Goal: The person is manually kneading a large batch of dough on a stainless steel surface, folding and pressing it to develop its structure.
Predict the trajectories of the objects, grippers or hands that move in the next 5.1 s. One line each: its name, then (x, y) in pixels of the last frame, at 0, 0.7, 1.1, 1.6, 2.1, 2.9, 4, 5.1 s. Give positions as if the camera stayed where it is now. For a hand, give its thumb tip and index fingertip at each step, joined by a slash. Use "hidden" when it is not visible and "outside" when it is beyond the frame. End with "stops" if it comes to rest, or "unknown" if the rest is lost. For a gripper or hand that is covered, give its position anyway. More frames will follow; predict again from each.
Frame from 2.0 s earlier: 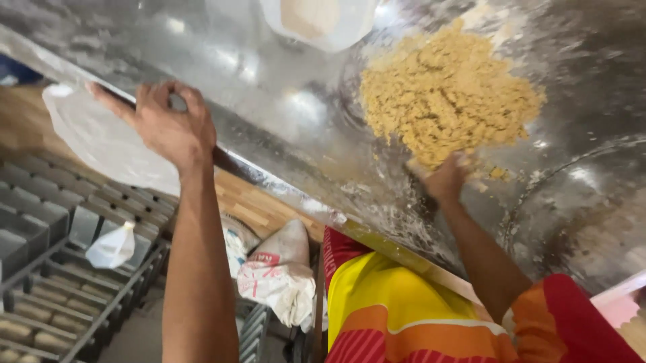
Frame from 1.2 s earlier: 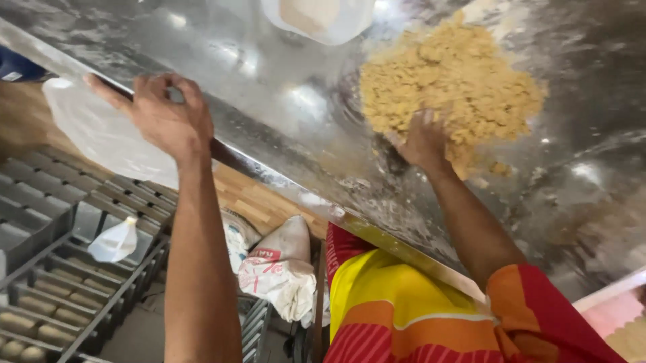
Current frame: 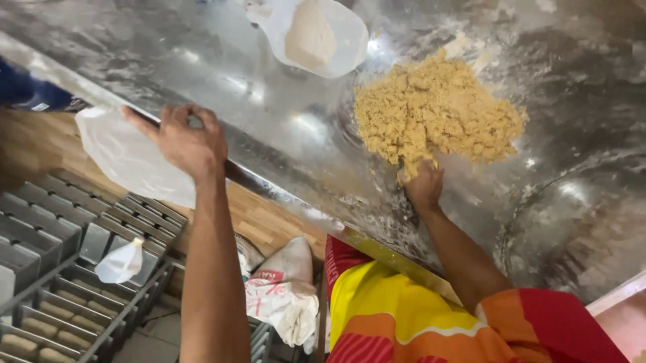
crumbly yellow dough: (439, 113) (438, 112) (440, 111) (437, 104) (436, 102) (431, 103) (443, 98) (456, 121)
left hand: (197, 114)/(159, 101) (199, 104)/(199, 103) (198, 105)/(197, 107) (198, 107)/(197, 106) (200, 104)/(198, 104) (198, 102)/(196, 101) stops
right hand: (406, 175)/(419, 159) (394, 150)/(407, 128) (410, 159)/(433, 155) (423, 135)/(434, 119) (394, 137)/(401, 118) (405, 102)/(436, 80) (419, 154)/(414, 142) (408, 183)/(413, 166)

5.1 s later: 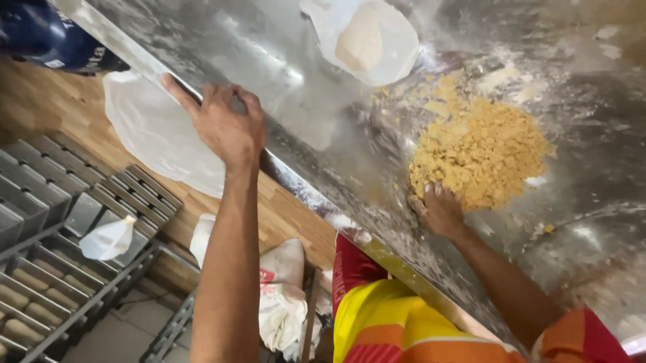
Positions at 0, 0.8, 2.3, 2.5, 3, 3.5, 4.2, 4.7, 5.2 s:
crumbly yellow dough: (479, 151) (469, 159) (465, 163) (462, 167) (470, 170) (469, 168) (457, 174) stops
right hand: (423, 205)/(429, 189) (443, 178)/(454, 155) (434, 202)/(446, 186) (423, 203)/(435, 186) (416, 113)/(430, 92) (430, 207)/(436, 190) (474, 166)/(503, 173) (447, 171)/(479, 154) (458, 148)/(484, 132)

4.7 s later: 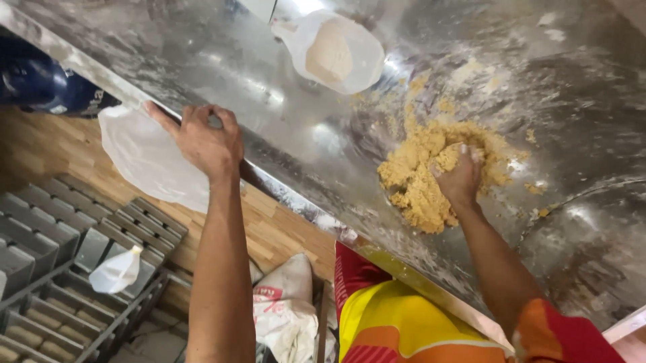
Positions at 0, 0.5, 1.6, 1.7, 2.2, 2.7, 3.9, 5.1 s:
crumbly yellow dough: (439, 169) (437, 171) (434, 162) (433, 165) (441, 165) (436, 156) (448, 169) (455, 172)
left hand: (217, 111)/(214, 111) (219, 107)/(216, 106) (216, 108)/(214, 106) (217, 106)/(215, 105) (217, 105)/(215, 104) (217, 104)/(215, 102) (221, 113)/(181, 88) (216, 103)/(215, 107)
right hand: (431, 167)/(459, 148) (437, 143)/(462, 127) (427, 172)/(435, 146) (416, 134)/(438, 109) (393, 189)/(393, 147) (434, 155)/(448, 133) (446, 131)/(438, 124) (466, 193)/(483, 173)

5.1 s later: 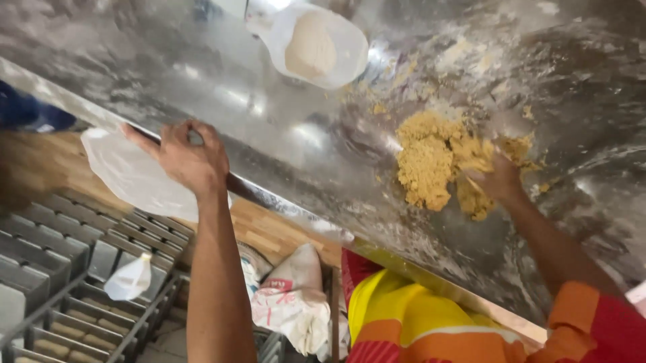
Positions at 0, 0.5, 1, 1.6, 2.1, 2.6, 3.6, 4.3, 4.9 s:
crumbly yellow dough: (449, 161) (456, 162) (454, 159) (458, 140) (457, 148) (445, 145) (450, 152) (453, 146) (464, 153)
left hand: (196, 126)/(195, 130) (199, 125)/(196, 135) (198, 130)/(195, 129) (197, 128)/(194, 129) (198, 130)/(195, 131) (199, 132)/(195, 131) (199, 136)/(195, 135) (203, 136)/(201, 135) (208, 135)/(202, 131)
right hand: (462, 182)/(478, 160) (404, 183)/(415, 178) (406, 170)/(428, 146) (444, 136)/(484, 114) (412, 161)/(439, 144) (429, 157)/(435, 140) (313, 126)/(313, 116) (379, 116)/(376, 102) (390, 156)/(391, 127)

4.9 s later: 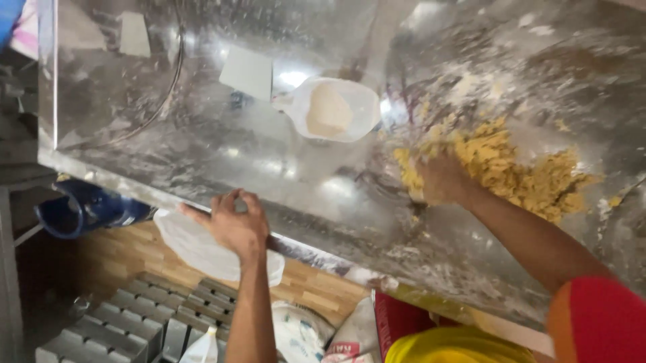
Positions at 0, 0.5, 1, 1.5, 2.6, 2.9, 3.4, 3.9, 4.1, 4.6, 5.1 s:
crumbly yellow dough: (500, 171) (513, 174) (500, 182) (461, 144) (455, 157) (452, 150) (449, 156) (449, 152) (444, 151) (445, 160) (462, 155)
left hand: (243, 193)/(238, 191) (238, 186)/(231, 187) (231, 190)/(229, 200) (239, 183)/(239, 199) (242, 193)/(237, 195) (239, 189)/(236, 189) stops
right hand: (420, 187)/(416, 159) (471, 217)/(469, 199) (574, 189)/(591, 185) (433, 152)/(464, 124) (438, 181)/(444, 153) (437, 198)/(435, 167) (503, 165)/(477, 170) (494, 173)/(484, 175) (456, 192)/(454, 157) (445, 160)/(456, 130) (400, 188)/(398, 174)

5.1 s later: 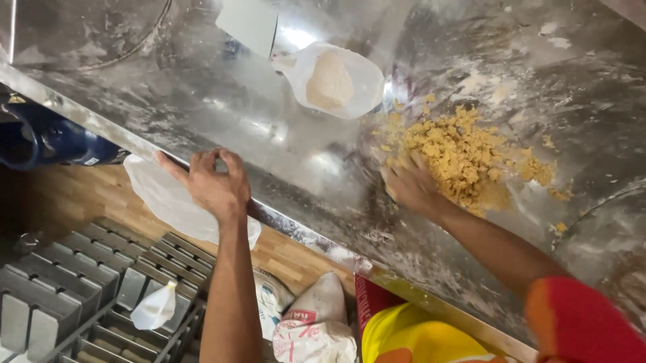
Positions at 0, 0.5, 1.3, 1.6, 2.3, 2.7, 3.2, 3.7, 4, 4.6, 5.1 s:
crumbly yellow dough: (454, 156) (447, 160) (437, 167) (431, 152) (434, 137) (455, 153) (462, 138) (463, 160) (464, 163) (470, 149) (471, 159)
translucent plastic flour scoop: (335, 80) (335, 80) (335, 80) (335, 80) (335, 80) (335, 80) (333, 78) (240, 42) (246, 43) (253, 32) (253, 32)
left hand: (225, 151)/(221, 151) (222, 152)/(217, 152) (232, 145)/(221, 164) (235, 155)/(236, 153) (240, 156)/(238, 156) (258, 164)/(228, 129) (312, 77)/(296, 40) (213, 59)/(186, 26) (222, 62)/(198, 17) (236, 159)/(235, 140) (234, 153)/(236, 152)
right hand: (388, 178)/(389, 164) (483, 197)/(491, 190) (515, 199)/(532, 198) (447, 179)/(467, 177) (383, 141)/(392, 119) (397, 149)/(414, 112) (387, 111)/(401, 92) (312, 107)/(315, 85) (397, 129)/(407, 129) (403, 139)/(403, 130) (420, 134)/(433, 138)

